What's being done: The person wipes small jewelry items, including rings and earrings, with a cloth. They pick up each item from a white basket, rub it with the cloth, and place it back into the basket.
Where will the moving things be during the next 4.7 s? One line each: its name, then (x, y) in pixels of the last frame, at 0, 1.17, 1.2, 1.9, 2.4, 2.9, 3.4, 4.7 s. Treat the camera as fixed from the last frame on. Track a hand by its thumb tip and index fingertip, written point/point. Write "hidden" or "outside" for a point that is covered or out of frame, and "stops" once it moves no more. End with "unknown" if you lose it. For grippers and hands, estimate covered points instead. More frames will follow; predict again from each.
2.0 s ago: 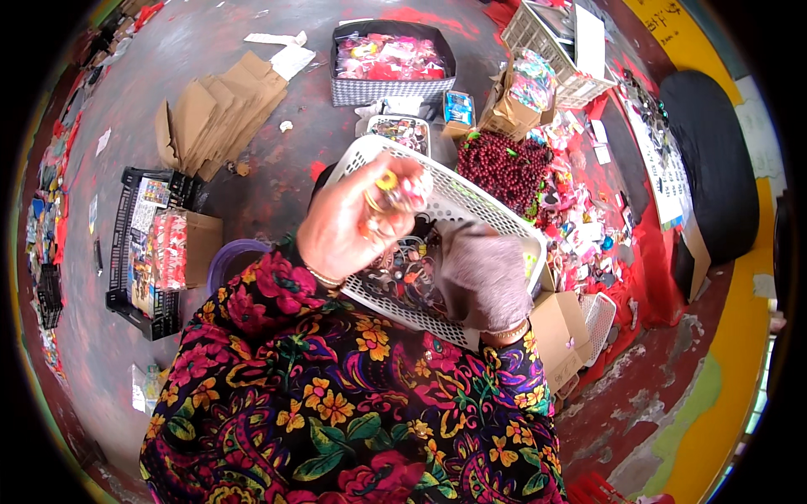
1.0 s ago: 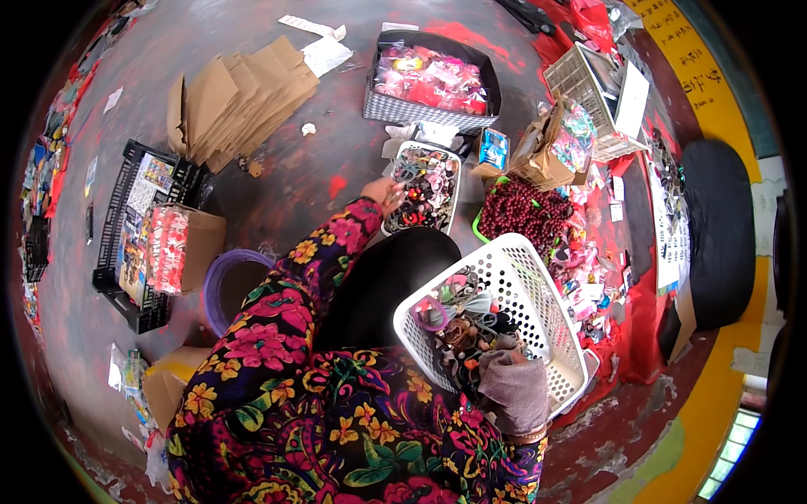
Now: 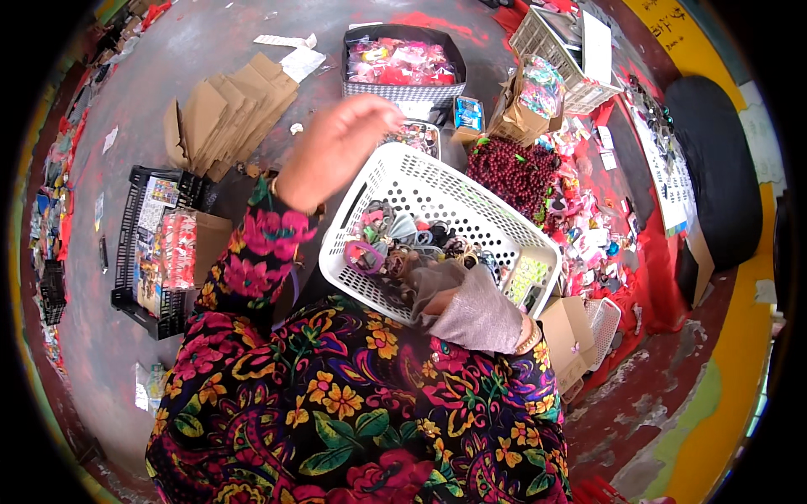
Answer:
mauve wiping cloth: (469, 306) (518, 287) (516, 288) (508, 263) (505, 280) (513, 269) (503, 296) (512, 284)
bunch of pale hair ties with yellow letter charm and blue bead: hidden (446, 235) (448, 238) (459, 221) (464, 237) (462, 244) (469, 260) (470, 255)
left hand: (388, 125)/(398, 124) (436, 229)/(437, 222) (438, 228)/(441, 220) (442, 205)/(454, 206) (456, 231)/(464, 237) (458, 231)/(469, 238) (465, 259)/(471, 264) (468, 248)/(473, 258)
right hand: (442, 323)/(429, 315) (552, 253)/(537, 244) (548, 253)/(536, 243) (483, 240)/(483, 222) (474, 249)/(471, 231) (501, 229)/(495, 223) (478, 269)/(481, 259) (474, 270)/(471, 261)

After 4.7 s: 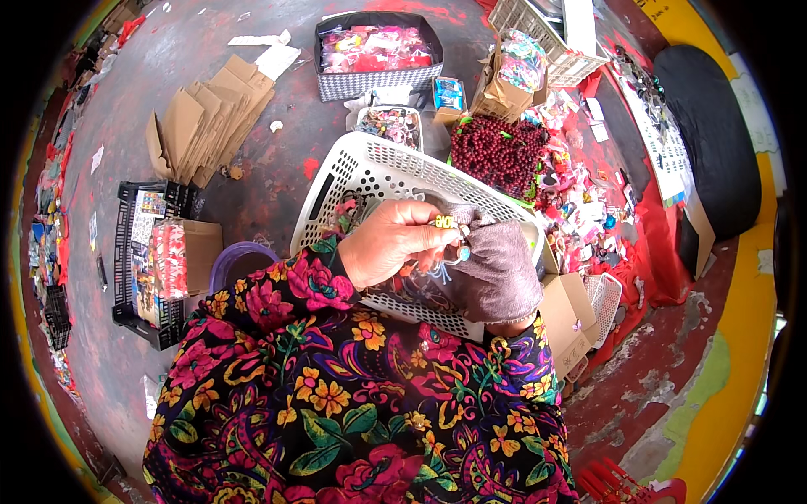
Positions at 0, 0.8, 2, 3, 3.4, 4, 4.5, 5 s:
mauve wiping cloth: (496, 267) (490, 265) (494, 253) (492, 251) (490, 251) (494, 268) (498, 252) (484, 279)
bunch of pale hair ties with yellow letter charm and blue bead: (448, 239) (463, 257) (440, 215) (443, 202) (439, 208) (458, 234) (446, 225) (456, 237)
left hand: (444, 232)/(452, 242) (460, 266)/(460, 265) (412, 185)/(424, 200) (431, 203)/(451, 201) (425, 221)/(436, 205) (436, 257)/(449, 239) (435, 212)/(445, 224) (447, 233)/(468, 230)
right hand: (454, 255)/(449, 245) (448, 250)/(448, 227) (473, 228)/(486, 218) (463, 222)/(473, 215) (458, 231)/(459, 223) (457, 243)/(465, 231) (470, 220)/(471, 200) (439, 247)/(457, 228)

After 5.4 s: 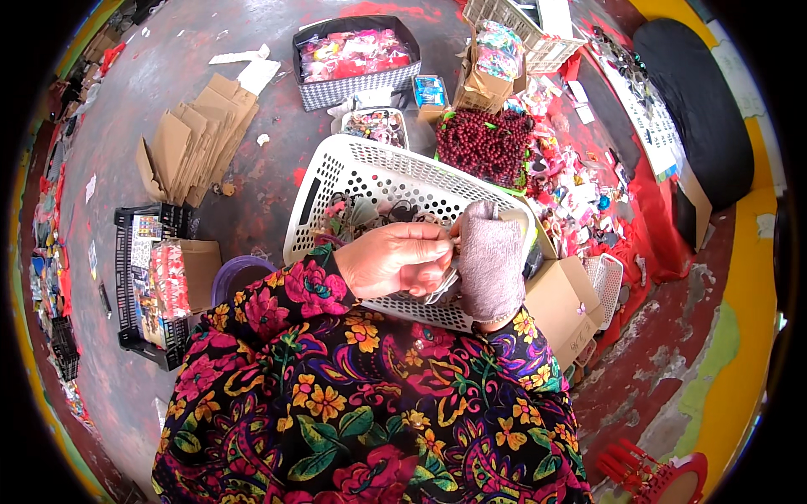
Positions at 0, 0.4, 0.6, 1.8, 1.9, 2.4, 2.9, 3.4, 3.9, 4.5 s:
mauve wiping cloth: (489, 262) (483, 255) (483, 260) (480, 261) (480, 261) (482, 260) (483, 251) (483, 259) (479, 261) (480, 247)
bunch of pale hair ties with yellow letter charm and blue bead: (446, 270) (437, 227) (435, 232) (442, 234) (442, 234) (434, 231) (432, 224) (446, 242) (433, 234) (421, 207)
left hand: (443, 241)/(442, 260) (416, 203)/(423, 223) (421, 208)/(428, 227) (433, 227)/(429, 247) (430, 224)/(428, 243) (415, 211)/(423, 228) (415, 211)/(423, 228) (431, 225)/(433, 249) (428, 231)/(426, 240) (398, 188)/(412, 193)
right hand: (450, 239)/(460, 228) (452, 230)/(459, 208) (440, 227)/(436, 216) (438, 236)/(441, 211) (438, 243)/(442, 213) (440, 239)/(444, 212) (460, 208)/(466, 181) (441, 237)/(440, 220) (439, 236)/(435, 214) (452, 218)/(456, 205)

